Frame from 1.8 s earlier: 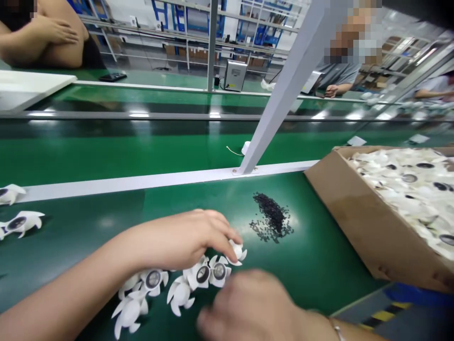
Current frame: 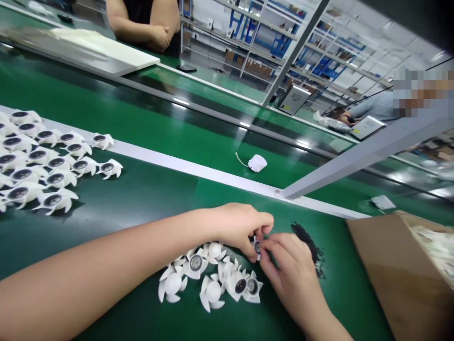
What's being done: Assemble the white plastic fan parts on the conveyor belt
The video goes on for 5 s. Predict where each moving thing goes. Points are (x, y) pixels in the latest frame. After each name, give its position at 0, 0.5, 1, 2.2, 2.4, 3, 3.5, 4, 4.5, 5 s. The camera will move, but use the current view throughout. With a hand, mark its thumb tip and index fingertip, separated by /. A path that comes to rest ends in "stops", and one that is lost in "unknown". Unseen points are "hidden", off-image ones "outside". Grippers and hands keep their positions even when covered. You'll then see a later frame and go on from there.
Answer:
white fan impeller: (252, 287) (252, 287) (252, 287) (252, 287) (252, 287) (252, 287) (254, 288) (254, 274) (256, 226) (257, 226)
white round fan housing with wire: (258, 163) (258, 163) (258, 163) (300, 218) (285, 241) (269, 239) (173, 140) stops
left hand: (254, 263)/(266, 238) (252, 261)/(265, 237) (250, 267)/(265, 238) (269, 236)/(270, 214) (276, 216)/(264, 210) (268, 239)/(256, 218) (266, 292)/(260, 285) (266, 273)/(261, 255) (262, 244)/(261, 223) (257, 243)/(259, 226)
right hand: (263, 249)/(259, 248) (262, 247)/(259, 250) (264, 267)/(253, 255) (292, 215)/(297, 211) (279, 252)/(280, 241) (270, 254)/(266, 246) (297, 228)/(293, 221) (295, 247)/(292, 257) (290, 244)/(295, 258) (265, 228)/(263, 232)

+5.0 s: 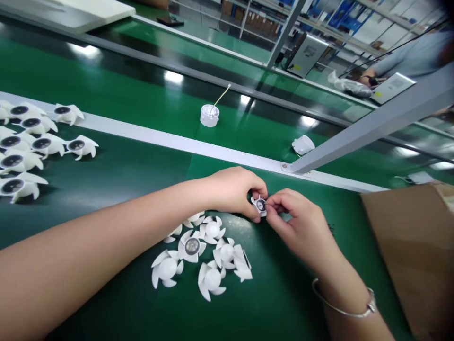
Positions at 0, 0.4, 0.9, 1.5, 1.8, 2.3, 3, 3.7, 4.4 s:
white round fan housing with wire: (303, 145) (303, 145) (303, 145) (291, 178) (317, 194) (323, 193) (328, 186) (257, 200) (260, 197)
left hand: (260, 223)/(263, 204) (259, 222)/(262, 206) (260, 224)/(262, 202) (267, 161)/(257, 167) (268, 169)/(258, 174) (269, 173)/(258, 177) (269, 179)/(259, 177) (269, 185)/(260, 175) (269, 193)/(253, 181)
right hand: (270, 207)/(268, 211) (263, 206)/(263, 211) (279, 174)/(271, 161) (298, 167)/(304, 174) (311, 175)/(311, 179) (322, 200)/(312, 185) (325, 186)/(316, 169) (265, 196)/(253, 186) (271, 188)/(273, 171)

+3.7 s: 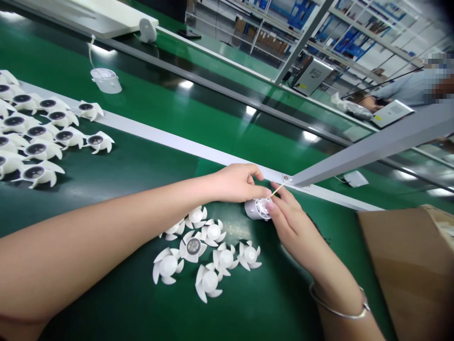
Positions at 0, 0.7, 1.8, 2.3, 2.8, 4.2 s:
white fan impeller: (249, 255) (249, 255) (263, 231) (268, 212) (264, 211) (259, 216)
white round fan housing with wire: (258, 207) (266, 205) (142, 109) stops
white round fan housing with wire: (355, 178) (355, 178) (355, 178) (355, 178) (355, 178) (270, 148)
left hand: (272, 194)/(263, 183) (271, 201)/(256, 189) (252, 232)/(261, 230) (257, 225)/(256, 225) (258, 218)/(266, 211) (257, 224)/(269, 205)
right hand: (267, 204)/(255, 194) (273, 197)/(276, 181) (304, 239)/(300, 247) (305, 237)/(307, 246) (272, 216)/(271, 219) (273, 157)/(265, 144)

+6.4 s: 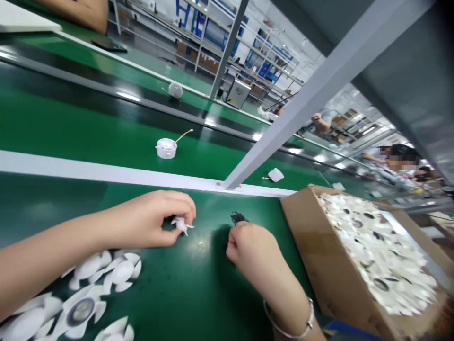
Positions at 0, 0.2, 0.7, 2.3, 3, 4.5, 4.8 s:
white fan impeller: (182, 224) (188, 217) (183, 227) (174, 238) hidden hidden hidden
white fan impeller: (123, 272) (123, 272) (123, 272) (123, 272) (123, 272) (164, 240) (185, 234)
white round fan housing with wire: (275, 175) (275, 175) (275, 175) (288, 183) (174, 226) (159, 153) (159, 153)
left hand: (174, 228)/(185, 229) (178, 223)/(179, 232) (181, 246)/(186, 215) (182, 236)/(193, 211) (182, 220)/(186, 207) (161, 252)/(169, 244) (179, 234)/(181, 242)
right hand: (237, 244)/(235, 249) (235, 239)/(232, 242) (199, 230)/(197, 236) (275, 182)/(279, 170) (191, 234)/(187, 227) (240, 243)/(242, 255) (237, 239)/(239, 248)

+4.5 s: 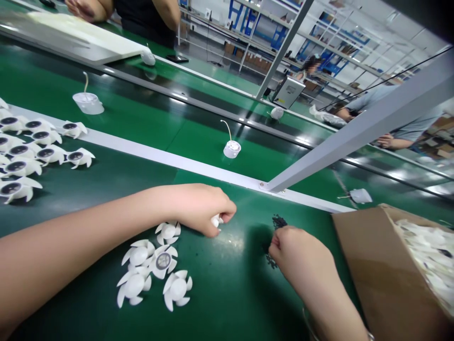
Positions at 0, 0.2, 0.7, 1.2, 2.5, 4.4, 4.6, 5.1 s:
white fan impeller: (216, 221) (234, 220) (230, 219) (229, 221) (229, 222) hidden hidden hidden
white fan impeller: (168, 231) (168, 231) (168, 231) (168, 231) (168, 231) (189, 207) (212, 204) (224, 212)
white round fan housing with wire: (360, 196) (360, 196) (360, 196) (360, 196) hidden (229, 136) stops
left hand: (215, 229)/(221, 225) (229, 219)/(232, 226) (228, 233)/(237, 214) (226, 234)/(238, 212) (238, 205)/(243, 194) (189, 212)/(194, 209) (211, 204)/(215, 209) (232, 233)/(231, 223)
right hand: (281, 245)/(283, 256) (279, 240)/(281, 249) (240, 225)/(237, 228) (235, 223)/(233, 225) unknown

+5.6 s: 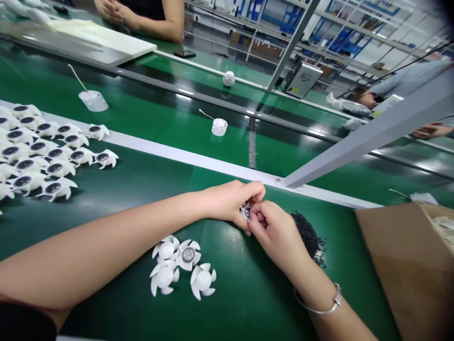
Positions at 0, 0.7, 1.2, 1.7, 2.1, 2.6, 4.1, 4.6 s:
white round fan housing with wire: (423, 198) (423, 198) (423, 198) (392, 185) (443, 163) (275, 214) (270, 107) (270, 107)
left hand: (249, 231)/(257, 204) (248, 230)/(256, 205) (249, 236)/(257, 206) (250, 216)/(257, 197) (257, 186)/(253, 186) (257, 171)/(249, 175) unknown
right hand: (252, 217)/(254, 221) (253, 221)/(248, 221) (404, 239)/(392, 219) (394, 155)/(402, 163) (431, 160)/(445, 160) (277, 228)/(274, 212) (354, 281)/(345, 266) outside

